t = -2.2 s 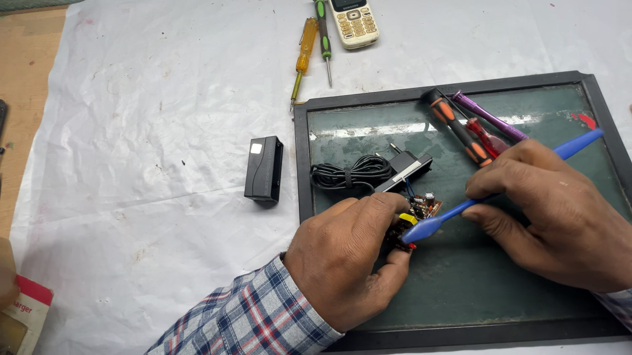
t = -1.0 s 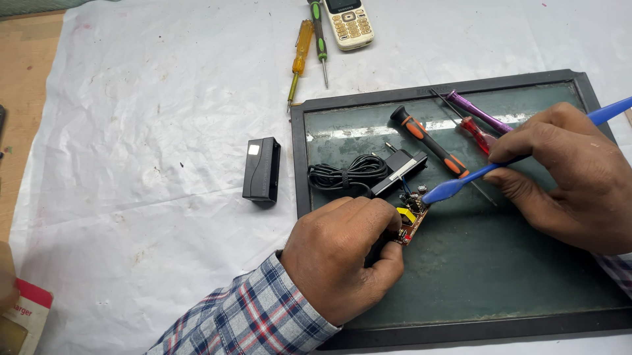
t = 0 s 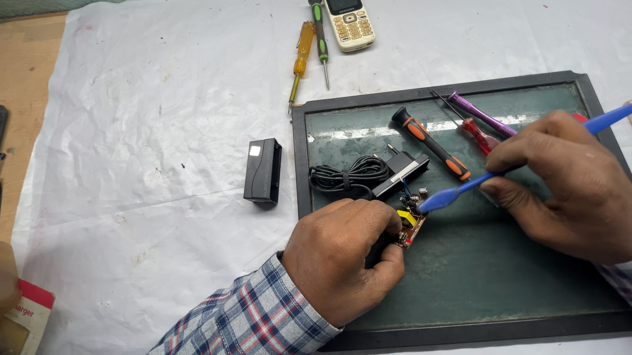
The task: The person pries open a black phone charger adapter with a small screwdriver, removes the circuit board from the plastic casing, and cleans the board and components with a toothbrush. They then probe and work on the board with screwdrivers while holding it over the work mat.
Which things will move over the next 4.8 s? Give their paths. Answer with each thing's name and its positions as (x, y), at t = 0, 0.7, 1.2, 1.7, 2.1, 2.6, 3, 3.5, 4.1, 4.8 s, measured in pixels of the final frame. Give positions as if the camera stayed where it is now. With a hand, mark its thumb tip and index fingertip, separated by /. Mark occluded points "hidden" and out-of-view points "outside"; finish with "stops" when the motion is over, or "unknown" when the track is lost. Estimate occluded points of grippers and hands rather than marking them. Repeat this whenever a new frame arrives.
blue toothbrush: (518, 162) (519, 162) (518, 168) (519, 172) (534, 160) (525, 165) (506, 188) (507, 201) (508, 256) (522, 267)
left hand: (395, 248)/(391, 234) (394, 249)/(391, 234) (394, 250)/(391, 236) (396, 251)/(393, 237) (383, 258)/(394, 226) (414, 261)/(417, 234) (413, 259)/(419, 241) (417, 261)/(421, 237) (410, 267)/(418, 236) (410, 260)/(415, 239)
right hand: (489, 191)/(494, 165) (490, 190)/(495, 163) (485, 200)/(489, 171) (483, 205)/(488, 176) (512, 178)/(518, 153) (509, 182)/(506, 160) (496, 202)/(483, 179) (491, 219)/(473, 192) (498, 269)/(485, 247) (501, 275)/(493, 264)

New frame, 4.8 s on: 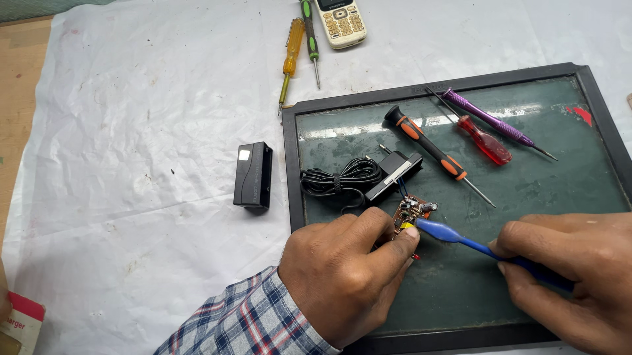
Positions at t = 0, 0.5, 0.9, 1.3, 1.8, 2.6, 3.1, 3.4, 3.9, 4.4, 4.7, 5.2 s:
blue toothbrush: (523, 264) (512, 250) (507, 239) (509, 228) (504, 237) (529, 215) (531, 157) (523, 162) (504, 179) (518, 166) (521, 162) (523, 156)
left hand: (408, 261)/(413, 239) (405, 256)/(410, 237) (407, 256)/(409, 239) (406, 255)/(411, 236) (407, 253)/(409, 240) (408, 260)/(412, 235) (418, 242)/(392, 233) (409, 232)/(395, 222) (402, 237)/(397, 229) (403, 228)/(398, 220) (393, 259)/(392, 202) (409, 261)/(405, 205)
right hand: (502, 273)/(494, 261) (493, 264)/(489, 251) (479, 246)/(478, 231) (486, 239)/(482, 221) (470, 245)/(463, 231) (510, 225)/(497, 211) (521, 167)/(498, 154) (541, 171)/(505, 157) (506, 206)/(466, 188) (527, 184)/(484, 168) (519, 182)/(484, 166) (508, 164)/(493, 151)

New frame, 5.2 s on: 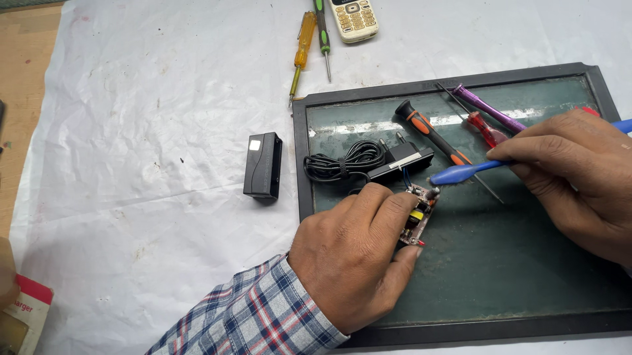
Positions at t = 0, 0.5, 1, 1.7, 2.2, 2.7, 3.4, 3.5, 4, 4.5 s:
blue toothbrush: (528, 156) (526, 158) (505, 179) (513, 168) (504, 183) (499, 184) (506, 181) (500, 188) (508, 185) (515, 168)
charger circuit board: (417, 215) (408, 198) (416, 197) (416, 198) (418, 194) (416, 193) (413, 187) stops
left hand: (414, 257)/(410, 201) (380, 197)/(384, 166) (384, 203)/(386, 194) (384, 207)/(395, 197) (384, 209)/(393, 199) (379, 204)/(388, 195) (377, 198)/(386, 190) stops
right hand: (513, 163)/(498, 151) (512, 167)/(503, 150) (482, 193)/(474, 173) (489, 180)/(482, 162) (482, 195)/(468, 179) (479, 198)/(466, 182) (483, 201)/(468, 183) (476, 206)/(462, 188) (486, 201)/(469, 184) (493, 182)/(478, 162)

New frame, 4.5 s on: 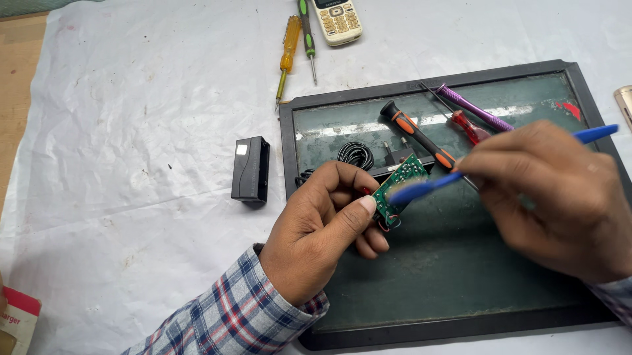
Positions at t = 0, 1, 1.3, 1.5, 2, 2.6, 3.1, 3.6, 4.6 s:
blue toothbrush: (502, 165) (556, 106) stops
charger circuit board: (399, 189) (402, 196) (403, 198) (402, 200) (401, 200) (401, 201) (401, 201) (403, 203) (407, 202)
purple precision screwdriver: (491, 118) (489, 118) (550, 68) (558, 166) (553, 194) (549, 191) (551, 198) (549, 204) (543, 204)
left hand: (366, 199)/(375, 191) (367, 198)/(378, 181) (370, 200)/(382, 180) (370, 202)/(382, 181) (368, 202)/(389, 182) (368, 204)/(394, 185) (368, 204)/(392, 184) (371, 203)/(395, 188) (373, 201)/(398, 191)
right hand: (481, 179)/(466, 160) (511, 136)/(518, 122) (534, 124)/(538, 119) (508, 183)/(505, 166) (494, 216)/(478, 191) (489, 211)/(474, 190) (491, 216)/(474, 195) (492, 227)/(471, 203) (492, 212)/(465, 182)

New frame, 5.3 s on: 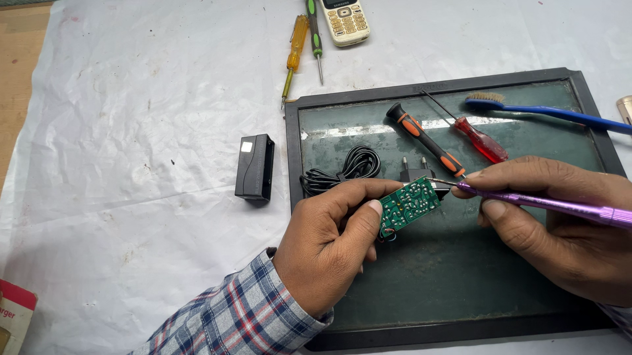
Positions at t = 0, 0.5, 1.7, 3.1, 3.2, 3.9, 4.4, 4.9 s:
purple precision screwdriver: (545, 203) (541, 217) (533, 228) (534, 254) stops
left hand: (375, 203)/(399, 194) (376, 203)/(400, 194) (376, 205)/(401, 192) (394, 242)/(403, 192) (396, 240)/(404, 181) stops
right hand: (492, 211)/(471, 186) (493, 228)/(466, 198) (485, 239)/(458, 208) (475, 251)/(460, 229) stops

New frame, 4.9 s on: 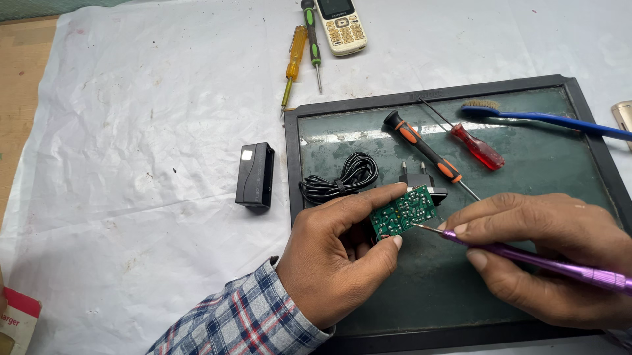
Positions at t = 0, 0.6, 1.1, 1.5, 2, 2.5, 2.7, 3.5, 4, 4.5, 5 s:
purple precision screwdriver: (533, 259) (521, 264) (520, 264) (521, 262) (517, 254) (537, 250) (537, 239) (543, 243) stops
right hand: (474, 256)/(458, 234) (463, 266)/(446, 239) (463, 266)/(447, 241) (466, 265)/(449, 240) (467, 255)/(448, 227) (489, 251)/(469, 227) (493, 244)/(472, 214) (489, 242)/(478, 228) stops

